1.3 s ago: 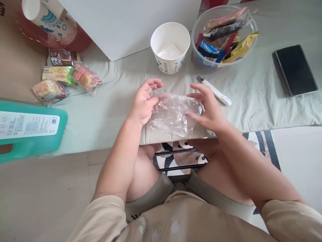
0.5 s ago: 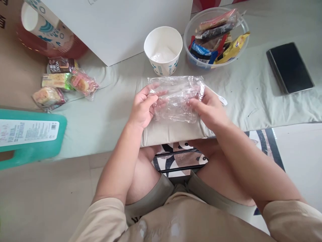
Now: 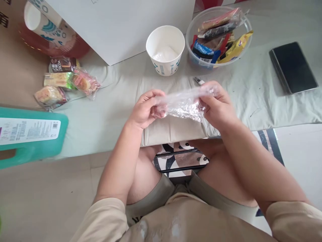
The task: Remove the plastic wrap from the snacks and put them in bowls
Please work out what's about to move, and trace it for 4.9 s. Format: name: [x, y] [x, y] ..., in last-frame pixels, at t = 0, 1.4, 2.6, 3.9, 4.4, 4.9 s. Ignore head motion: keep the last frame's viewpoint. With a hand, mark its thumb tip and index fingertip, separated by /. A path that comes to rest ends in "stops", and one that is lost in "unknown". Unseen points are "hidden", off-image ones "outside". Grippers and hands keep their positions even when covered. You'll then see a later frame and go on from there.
clear plastic wrap piece: [184, 104] [179, 107] [146, 63] hidden hidden hidden
clear plastic wrap sheet: [86, 82] [86, 82] [86, 82] [85, 81] [99, 90] [178, 99]
pink snack packet: [86, 82] [86, 82] [86, 82] [84, 81] [102, 90] [179, 99]
white utility knife: [199, 81] [199, 81] [199, 81] [199, 81] [199, 81] [208, 89]
left hand: [163, 99]/[165, 98] [175, 106]/[180, 98] [154, 70]/[143, 70] [102, 92]/[83, 75] [88, 85]/[98, 85] [165, 97]/[169, 94]
right hand: [197, 93]/[198, 95] [179, 109]/[184, 93] [186, 85]/[189, 94] [183, 92]/[184, 98] [190, 93]/[190, 97] [211, 95]/[211, 93]

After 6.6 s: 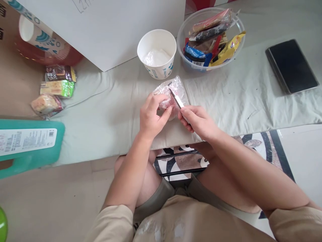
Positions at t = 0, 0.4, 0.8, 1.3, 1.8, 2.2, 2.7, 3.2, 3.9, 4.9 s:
clear plastic wrap sheet: [170, 95] [163, 93] [149, 88] [163, 100] [159, 104] [169, 106] [167, 110] [159, 104] [167, 107] [167, 115]
pink snack packet: [169, 98] [166, 96] [151, 90] [165, 102] [166, 104] [171, 106] [171, 112] [171, 112] [171, 112] [163, 117]
white utility knife: [179, 104] [177, 108] [178, 113] [199, 96] [214, 91] stops
left hand: [172, 106]/[167, 99] [167, 104]/[156, 97] [144, 94]/[132, 90] [152, 97]/[140, 98] [141, 99]/[136, 101] [134, 100]/[129, 107] [143, 112]/[136, 99] [122, 86]/[120, 89] [141, 134]/[140, 127] [143, 91]/[148, 84]
right hand: [175, 108]/[181, 121] [175, 114]/[180, 125] [177, 117]/[184, 128] [203, 102]/[197, 95] [183, 103]/[186, 86] [203, 91]/[204, 88] [205, 99]/[205, 87] [196, 99]/[194, 91] [192, 129]/[189, 131] [171, 122]/[169, 113]

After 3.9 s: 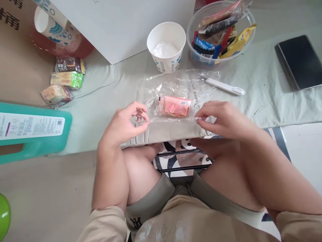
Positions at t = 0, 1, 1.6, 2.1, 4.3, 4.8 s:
clear plastic wrap sheet: [174, 97] [172, 108] [180, 109] [178, 110] [177, 106] [177, 106]
pink snack packet: [176, 106] [168, 109] [237, 44] [214, 32] [213, 21] [213, 21]
left hand: [147, 123]/[146, 116] [151, 82]/[155, 77] [146, 82]/[157, 83] [148, 83]/[158, 85] [149, 83]/[160, 88] [152, 84]/[162, 89]
right hand: [198, 120]/[195, 122] [176, 114]/[174, 106] [219, 60]/[237, 43] [215, 37]/[218, 14] unknown

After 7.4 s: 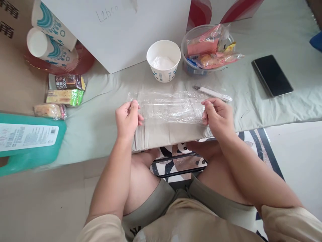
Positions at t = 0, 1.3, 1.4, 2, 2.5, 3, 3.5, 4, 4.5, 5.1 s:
clear plastic wrap sheet: [171, 109] [174, 119] [174, 119] [172, 105] [176, 122] [173, 109] [167, 107] [168, 110] [169, 107] [169, 106]
left hand: [136, 100]/[139, 110] [188, 139]/[188, 138] [186, 137]/[185, 141] [162, 124]/[157, 130] [159, 117]/[162, 119] [174, 133]/[172, 124] [156, 109]/[155, 113] [154, 113]/[148, 101] [164, 126]/[170, 116] [168, 114]/[167, 113]
right hand: [202, 101]/[202, 107] [214, 101]/[209, 96] [217, 99]/[213, 95] [185, 130]/[190, 89] [188, 131]/[190, 131] [186, 117]/[185, 120] [184, 111]/[184, 101] [188, 110]/[187, 97] [177, 123]/[176, 124] [185, 117]/[179, 107]

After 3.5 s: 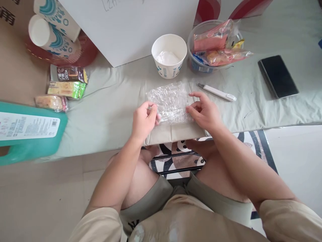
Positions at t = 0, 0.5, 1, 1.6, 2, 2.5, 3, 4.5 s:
clear plastic wrap sheet: [170, 104] [171, 106] [172, 104] [172, 103] [177, 103] [174, 105] [175, 106] [181, 120]
left hand: [159, 105]/[157, 109] [156, 109]/[151, 97] [166, 122]/[173, 113] [172, 110]/[170, 109] [166, 108]/[161, 107] [164, 114]/[165, 116] [157, 108]/[158, 98] [174, 107]/[176, 108]
right hand: [187, 109]/[187, 98] [192, 107]/[191, 94] [180, 120]/[178, 121] [189, 113]/[182, 104] [186, 109]/[186, 110] [187, 114]/[185, 115] [193, 102]/[196, 90] [188, 110]/[183, 114]

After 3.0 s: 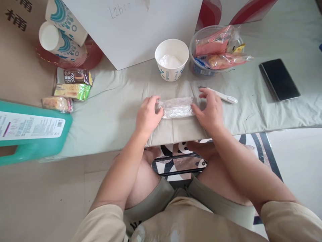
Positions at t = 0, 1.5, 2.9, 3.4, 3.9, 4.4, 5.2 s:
clear plastic wrap sheet: [177, 108] [183, 122] hidden hidden [171, 90] [165, 90] [163, 98]
white utility knife: [221, 95] [221, 95] [221, 95] [221, 95] [221, 95] [212, 92] [195, 100]
brown cocoa snack packet: [74, 77] [74, 77] [63, 79] [84, 80] [174, 90] [168, 90] [165, 98]
left hand: [159, 109]/[160, 100] [176, 109]/[178, 110] [108, 87]/[108, 90] [127, 94]/[123, 101] [171, 91]/[168, 86] [168, 89]/[157, 81] [160, 98]/[153, 90]
right hand: [195, 104]/[198, 92] [190, 112]/[185, 116] [87, 87]/[71, 86] [99, 90]/[90, 88] [181, 99]/[184, 94] [215, 95]/[214, 94] [198, 99]/[198, 95]

